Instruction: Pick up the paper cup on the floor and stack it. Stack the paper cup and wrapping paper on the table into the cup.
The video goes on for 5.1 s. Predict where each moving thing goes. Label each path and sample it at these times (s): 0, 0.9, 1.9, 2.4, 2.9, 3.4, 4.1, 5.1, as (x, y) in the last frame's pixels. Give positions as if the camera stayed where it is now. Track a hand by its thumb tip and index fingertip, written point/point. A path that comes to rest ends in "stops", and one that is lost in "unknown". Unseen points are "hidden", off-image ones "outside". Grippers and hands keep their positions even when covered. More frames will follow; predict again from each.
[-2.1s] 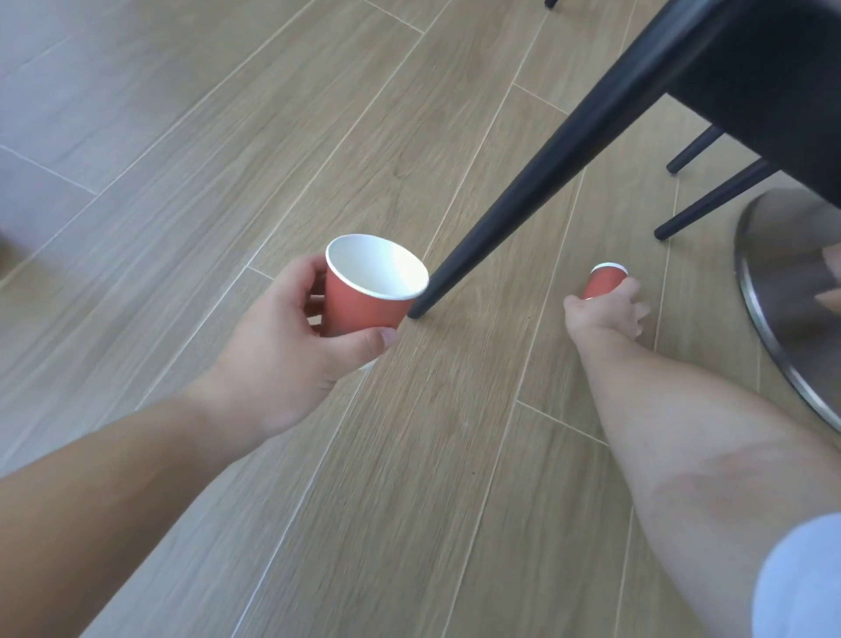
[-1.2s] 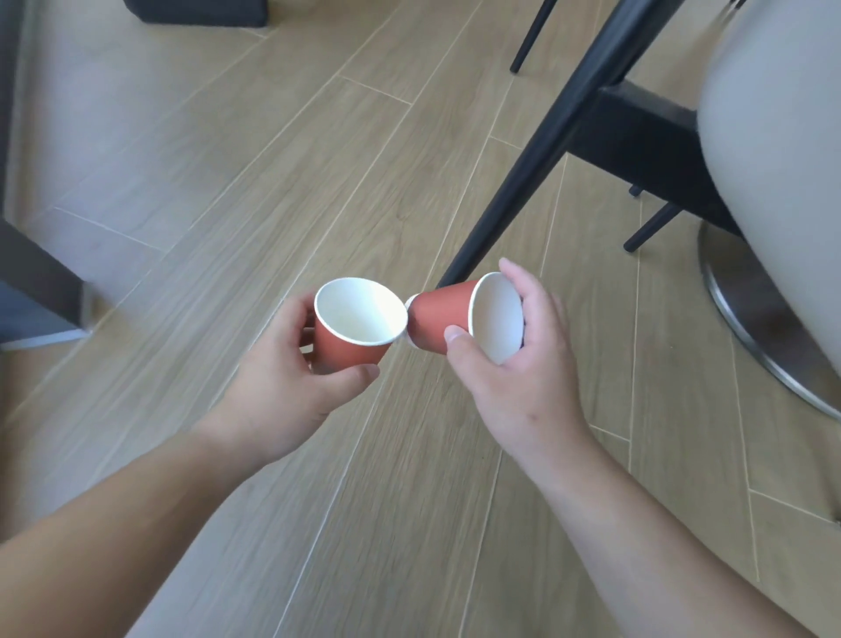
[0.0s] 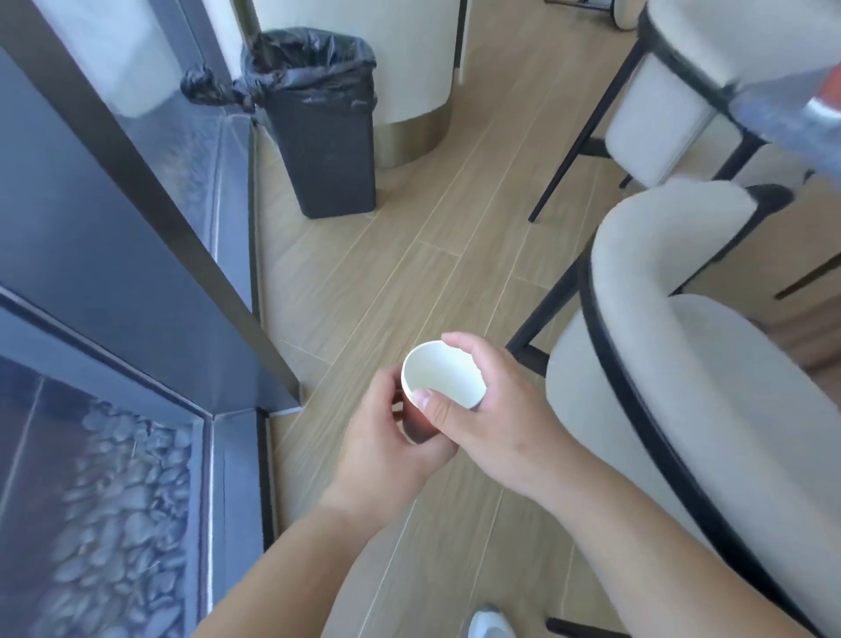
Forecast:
red paper cup: (420, 421) hidden outside outside outside outside outside outside
red paper cup: (440, 381) hidden outside outside outside outside outside outside
red paper cups with white tissue: (828, 95) (828, 95) (828, 95) (828, 95) (828, 95) (828, 95) (828, 95) outside

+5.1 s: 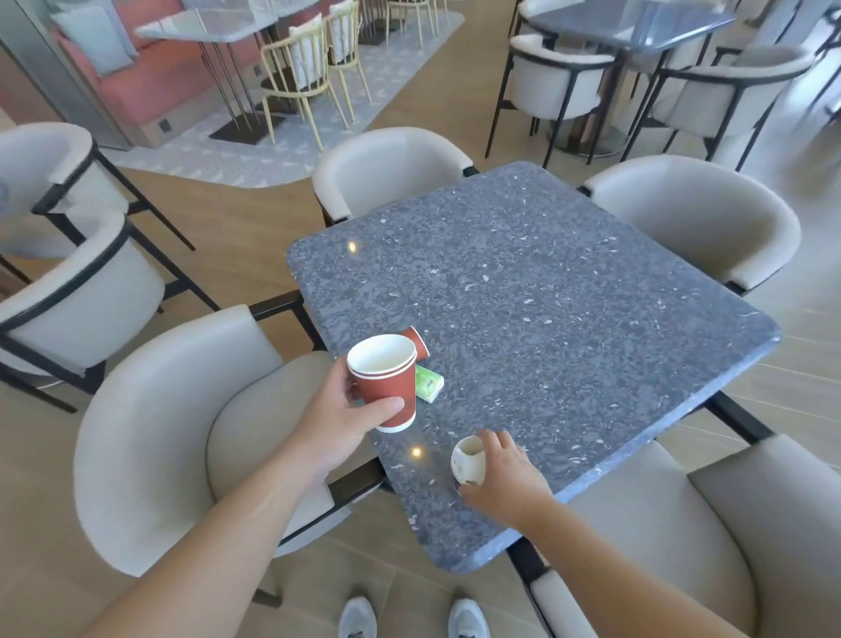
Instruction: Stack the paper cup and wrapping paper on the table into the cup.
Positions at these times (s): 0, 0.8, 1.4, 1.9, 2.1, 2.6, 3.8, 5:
red paper cup: (386, 389) (360, 374) (320, 382) (277, 375) (280, 362) (316, 328) (343, 316) (319, 303)
red paper cup: (382, 359) (365, 361) hidden hidden hidden hidden hidden hidden
red paper cups with white tissue: (473, 462) (382, 325) (341, 349) (298, 340) (297, 329) (323, 306) (362, 302) (328, 287)
green wrapping paper packet: (428, 384) (428, 384) (428, 384) (428, 384) (428, 384) (428, 384) (394, 248) (335, 278)
left hand: (402, 406)/(381, 356) (376, 401)/(376, 343) (348, 408)/(349, 347) (294, 393)/(300, 337) (294, 380)/(303, 328) (328, 349)/(325, 306) (359, 343)/(358, 296) (334, 327)/(328, 285)
right hand: (460, 482)/(475, 438) (360, 335)/(404, 272) (300, 378)/(349, 301) (362, 327)/(389, 313) (392, 372)/(412, 362) (421, 404)/(430, 385) (405, 254)/(405, 252) (396, 314)/(414, 307)

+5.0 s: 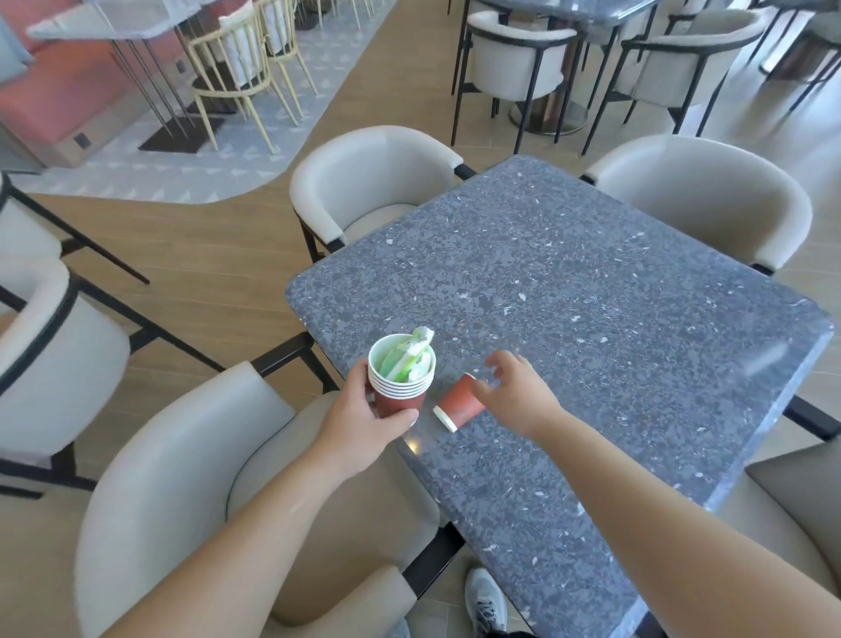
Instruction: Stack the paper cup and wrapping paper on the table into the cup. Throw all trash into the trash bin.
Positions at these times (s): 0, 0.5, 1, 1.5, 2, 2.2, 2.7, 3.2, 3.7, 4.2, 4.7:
red paper cup: (399, 395) (401, 360) (386, 353) (383, 344) (416, 394) (452, 424) (568, 506) (604, 542) (633, 571) (588, 544) (549, 602)
red paper cups with white tissue: (401, 368) (400, 334) (382, 325) (377, 313) (410, 369) (449, 403) (569, 496) (604, 535) (631, 557) (588, 535) (551, 587)
green wrapping paper packet: (407, 355) (406, 323) (387, 312) (383, 294) (417, 354) (455, 393) (572, 490) (604, 531) (631, 550) (588, 535) (553, 585)
red paper cup: (460, 403) (456, 398) (442, 401) (408, 369) (432, 410) (466, 442) (576, 530) (604, 560) (635, 594) (588, 613) (546, 630)
left hand: (416, 417)/(397, 364) (416, 380)/(395, 329) (404, 372)/(381, 322) (404, 365)/(377, 309) (429, 422)/(412, 350) (452, 455)/(449, 385) (558, 525)/(563, 480) (601, 555)/(594, 523) (553, 523)/(546, 495) (491, 601)/(486, 568) outside
right hand: (474, 379)/(486, 363) (451, 384)/(488, 394) (430, 404)/(453, 382) (388, 391)/(406, 338) (400, 415)/(434, 357) (438, 448)/(467, 392) (552, 526)/(579, 480) (589, 567)/(594, 511) (638, 549)/(623, 490) (573, 575)/(579, 498) (536, 624)/(546, 546)

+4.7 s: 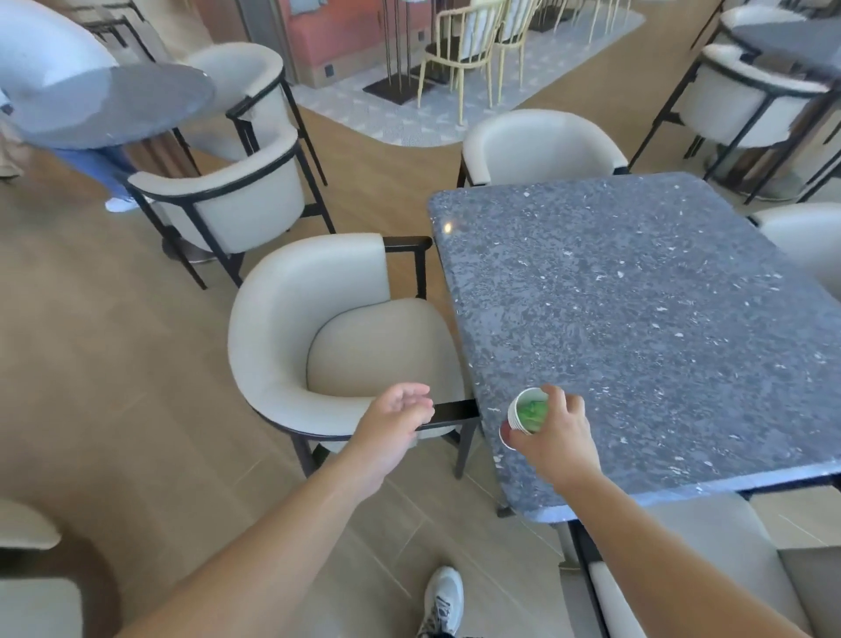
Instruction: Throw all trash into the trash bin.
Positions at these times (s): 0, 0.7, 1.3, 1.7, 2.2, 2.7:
red paper cup: (523, 421) outside outside outside outside hidden
red paper cups with white tissue: (530, 413) (182, 631) outside outside outside hidden
green wrapping paper packet: (532, 413) (189, 629) outside outside outside hidden
red paper cup: (511, 435) outside outside outside outside outside
left hand: (434, 406)/(437, 391) outside/(136, 613) outside outside unknown
right hand: (507, 428)/(540, 391) outside/(193, 565) outside outside outside unknown

